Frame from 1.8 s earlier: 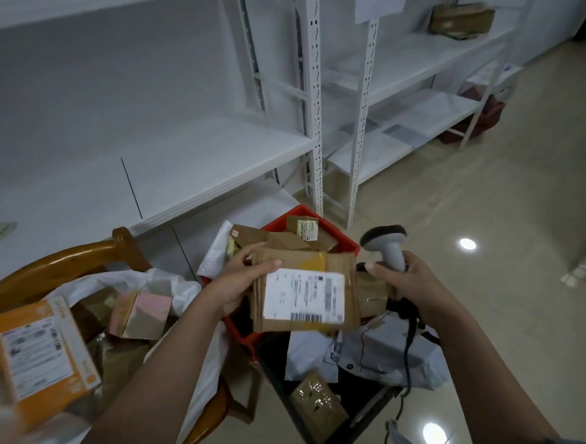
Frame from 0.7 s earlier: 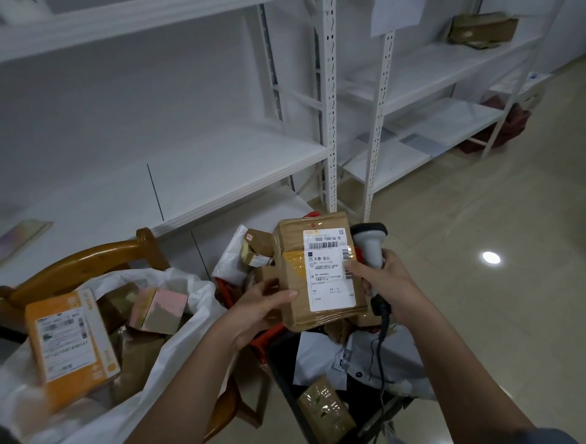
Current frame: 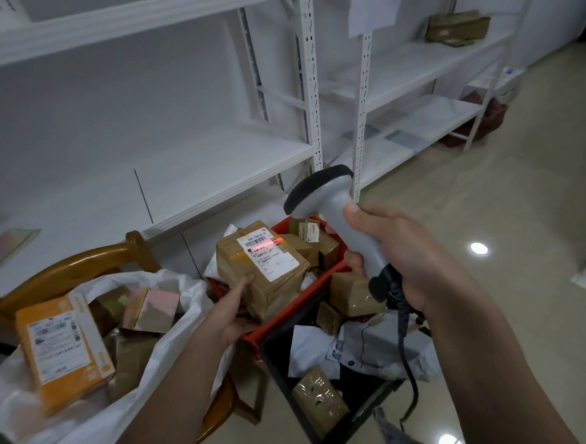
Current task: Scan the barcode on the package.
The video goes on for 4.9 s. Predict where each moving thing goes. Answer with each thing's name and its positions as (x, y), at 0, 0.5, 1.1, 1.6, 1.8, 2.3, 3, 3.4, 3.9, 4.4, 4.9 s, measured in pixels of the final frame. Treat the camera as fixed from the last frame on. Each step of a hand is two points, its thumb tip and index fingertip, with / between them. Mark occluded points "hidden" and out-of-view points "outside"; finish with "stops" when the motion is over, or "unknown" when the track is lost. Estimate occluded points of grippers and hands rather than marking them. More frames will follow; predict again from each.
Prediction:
grey corded barcode scanner: (341, 215) (340, 206) (303, 225) (242, 280) (227, 291) (217, 307) (204, 288) (195, 286) (204, 285) (199, 288) (180, 251)
large taped cardboard parcel: (262, 267) (260, 269) (238, 281) (94, 297) (108, 312) (103, 323) (104, 320) (120, 336) (102, 338) stops
white woven sack: (114, 357) (114, 357) (114, 357) (114, 357) (114, 357) (114, 357) (86, 366) (88, 365) (97, 362) (104, 362) (73, 359)
orange printed box: (64, 351) (64, 351) (64, 351) (64, 351) (64, 351) (64, 351) (64, 351) (64, 351) (33, 348) outside outside
left hand: (258, 274)/(252, 285) (258, 275)/(248, 286) (230, 293)/(229, 297) (84, 316)/(78, 322) (90, 324)/(88, 325) (104, 338)/(92, 296) (100, 351)/(102, 320) (96, 359)/(105, 352) (44, 359)/(40, 343) (36, 360)/(11, 358) outside/(4, 331)
right hand: (339, 205)/(326, 220) (341, 199)/(326, 216) (284, 230)/(285, 236) (221, 297)/(216, 292) (204, 306)/(204, 299) (190, 314)/(202, 317) (179, 308)/(192, 308) (168, 309)/(185, 302) (180, 309)/(198, 303) (173, 303)/(201, 298) (151, 275)/(183, 261)

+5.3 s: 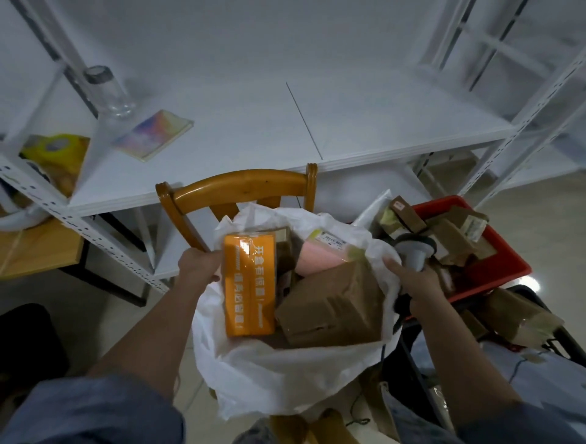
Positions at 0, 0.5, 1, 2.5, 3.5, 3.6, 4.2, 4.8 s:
grey corded barcode scanner: (415, 255) (419, 250) (454, 214) (413, 240) (414, 257) (410, 260) (420, 261) (429, 306)
white woven sack: (293, 311) (296, 311) (299, 293) (299, 308) (302, 314) (302, 316) (300, 307) (306, 309)
left hand: (221, 249)/(211, 258) (218, 241)/(223, 241) (208, 207)/(204, 200) (226, 224)/(222, 214) (243, 221)/(233, 209) (258, 236)/(220, 210) (217, 276)/(201, 264) (228, 359)/(230, 373)
right hand: (382, 249)/(408, 256) (393, 264)/(408, 260) (414, 228)/(438, 220) (389, 253)/(400, 248) (390, 268)/(398, 268) (386, 271)/(394, 270) (389, 270)/(402, 264) (397, 317)/(412, 311)

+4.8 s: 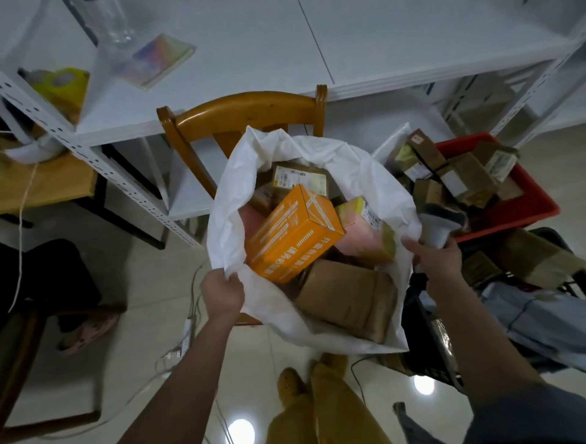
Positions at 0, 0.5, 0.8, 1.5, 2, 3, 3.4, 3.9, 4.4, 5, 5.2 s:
grey corded barcode scanner: (438, 229) (443, 218) (432, 204) (434, 240) (461, 225) (486, 198) (486, 205) (460, 154) (441, 147) (455, 188) (497, 165)
white woven sack: (311, 243) (297, 229) (293, 235) (296, 232) (303, 229) (307, 261) (311, 272) (302, 246) (289, 238) (303, 254) (293, 244)
left hand: (231, 275)/(233, 286) (239, 248)/(204, 253) (257, 293)/(251, 295) (256, 269)/(245, 271) (259, 271)/(238, 273) (310, 133)/(310, 120) (310, 139)/(311, 136) (263, 80)/(267, 77) (238, 70)/(239, 69) (278, 96)/(277, 95) (260, 76)/(255, 75)
right hand: (401, 240)/(419, 236) (400, 232)/(419, 230) (385, 222)/(404, 219) (393, 255)/(411, 247) (411, 228)/(436, 229) (438, 199)/(460, 206) (437, 205)/(458, 212) (407, 169)/(436, 161) (394, 162)/(413, 162) (416, 195)/(435, 195) (447, 173)/(475, 172)

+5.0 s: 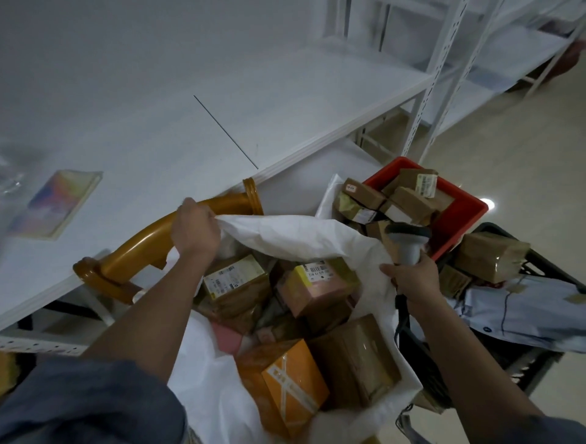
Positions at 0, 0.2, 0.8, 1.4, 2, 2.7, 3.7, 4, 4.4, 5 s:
grey corded barcode scanner: (409, 245) (437, 221) (440, 257) (572, 280) outside (529, 225) (559, 213) (527, 188) (509, 185) (555, 152)
white woven sack: (288, 330) (277, 325) (287, 333) (271, 307) stops
small cardboard box with shipping label: (409, 208) (409, 208) (409, 208) (409, 208) (409, 208) (417, 206) (451, 206) (452, 211) (443, 214) (405, 195)
left hand: (209, 215)/(207, 213) (183, 206)/(177, 205) (255, 241)/(237, 216) (386, 229)/(387, 207) (451, 244)/(449, 228) (438, 216)/(412, 182) (440, 184)/(436, 211) (430, 211)/(430, 213) (445, 216)/(428, 219) (414, 196)/(390, 202)
right hand: (379, 264)/(395, 255) (397, 239)/(421, 230) (410, 273)/(426, 268) (523, 286)/(547, 289) outside (503, 230)/(515, 231) (525, 210)/(530, 222) (492, 197)/(504, 194) (483, 195)/(498, 194) (561, 146)/(539, 160)

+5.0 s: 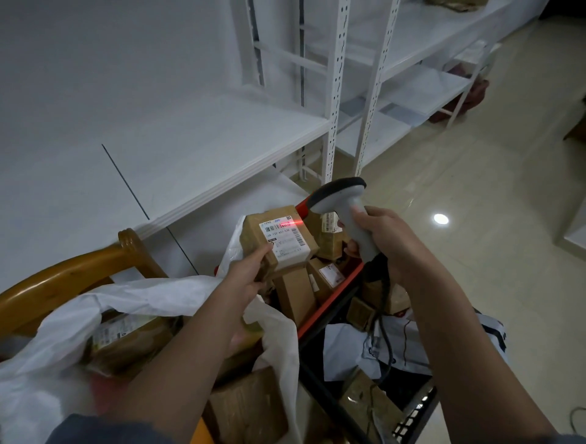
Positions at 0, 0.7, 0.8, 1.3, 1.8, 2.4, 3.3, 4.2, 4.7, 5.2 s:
grey corded barcode scanner: (348, 211) (375, 193) (378, 191) (348, 195) (314, 224) (348, 240) (377, 265) (371, 222) (394, 233) (368, 250)
small cardboard box with shipping label: (278, 241) (280, 238) (280, 239) (273, 241) (189, 349) (140, 338) stops
flat brown box with barcode label: (295, 293) (295, 293) (295, 293) (295, 293) (295, 293) (295, 293) (317, 259) (302, 222) (319, 261) (303, 263)
left hand: (273, 245)/(263, 250) (277, 237)/(262, 248) (277, 237)/(263, 248) (267, 241)/(258, 250) (174, 331)/(183, 303) (282, 266)/(282, 266) (309, 261)/(302, 243) (305, 240)/(304, 245) (288, 231)/(284, 226) (269, 225)/(269, 234)
right hand: (349, 206)/(340, 217) (379, 185)/(369, 194) (382, 185)/(372, 192) (348, 188)/(342, 200) (305, 222)/(304, 228) (341, 242)/(343, 244) (365, 259)/(370, 266) (339, 230)/(370, 227) (363, 232)/(388, 238) (340, 258)/(362, 258)

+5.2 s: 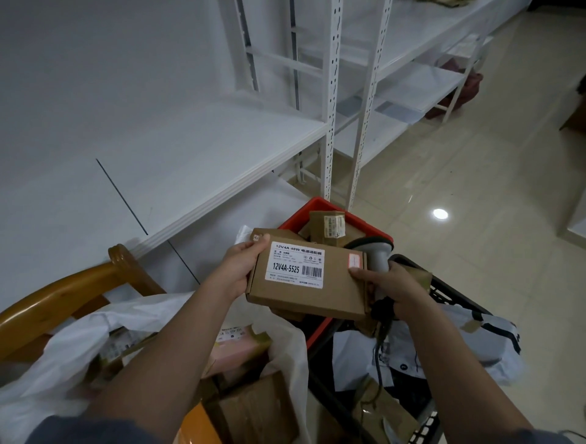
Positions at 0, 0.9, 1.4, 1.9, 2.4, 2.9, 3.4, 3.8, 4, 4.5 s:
grey corded barcode scanner: (375, 259) (341, 219) (342, 216) (319, 245) (306, 252) (331, 250) (343, 273) (360, 257) (358, 245) (335, 213)
flat brown box with barcode label: (309, 275) (270, 255) (269, 258) (232, 332) (211, 379) stops
flat brown box with barcode label and red-marked sticker: (276, 242) (276, 242) (276, 242) (276, 242) (276, 242) (276, 242) (278, 241) (280, 232) (275, 235) (261, 238)
left hand: (272, 238)/(272, 247) (253, 269)/(225, 246) (251, 273)/(224, 249) (186, 309)/(201, 283) (157, 291)/(157, 288) (260, 264)/(258, 235) (273, 256)/(276, 242) (262, 229)/(254, 218) (251, 240)/(240, 230) (235, 244)/(231, 243)
right hand: (348, 269)/(370, 267) (344, 207)/(333, 223) (347, 204)/(338, 219) (319, 250)/(320, 259) (299, 250)/(301, 261) (325, 251)/(327, 257) (336, 274)/(337, 279) (353, 258)/(351, 259) (352, 241)/(347, 251) (337, 209)/(327, 219)

